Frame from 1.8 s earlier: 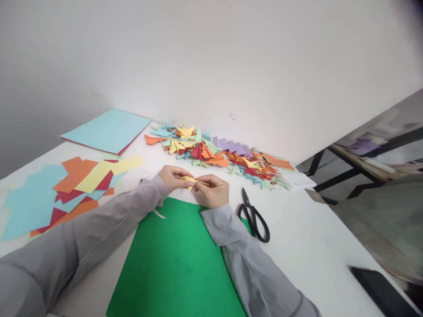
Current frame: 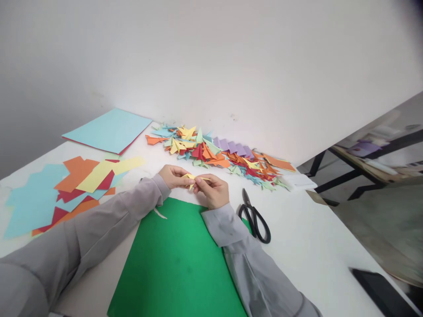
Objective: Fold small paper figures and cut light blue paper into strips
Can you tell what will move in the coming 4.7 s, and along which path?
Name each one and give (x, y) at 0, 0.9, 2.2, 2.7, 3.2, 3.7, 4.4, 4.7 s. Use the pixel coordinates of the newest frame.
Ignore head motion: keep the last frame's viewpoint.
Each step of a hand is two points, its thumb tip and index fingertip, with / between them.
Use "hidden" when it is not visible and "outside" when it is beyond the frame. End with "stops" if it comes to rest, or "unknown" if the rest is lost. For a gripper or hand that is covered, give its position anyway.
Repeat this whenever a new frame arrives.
left hand: (195, 182)/(193, 177) (197, 179)/(192, 181) (198, 180)/(194, 179) (196, 178)/(194, 181) (197, 182)/(194, 183) (196, 182)/(193, 185) (197, 185)/(193, 181) (197, 183)/(195, 180)

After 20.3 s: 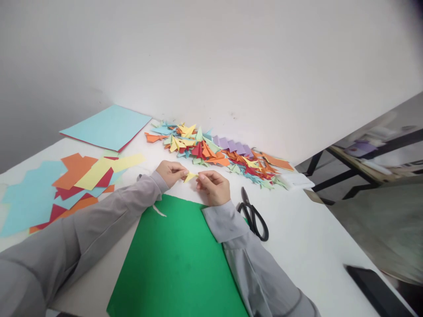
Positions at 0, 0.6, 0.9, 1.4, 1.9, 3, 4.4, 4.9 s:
left hand: (189, 172)/(189, 176) (191, 175)/(192, 178) (190, 176)/(192, 180) (192, 176)/(196, 176) (193, 177)/(195, 177) (194, 185)/(193, 178) (194, 183)/(194, 168) (194, 179)/(192, 168)
right hand: (198, 175)/(200, 175) (192, 178)/(194, 179) (191, 179)/(193, 181) (194, 177)/(196, 177) (191, 180)/(194, 180) (193, 179)/(197, 183) (197, 174)/(196, 177) (195, 176)/(195, 176)

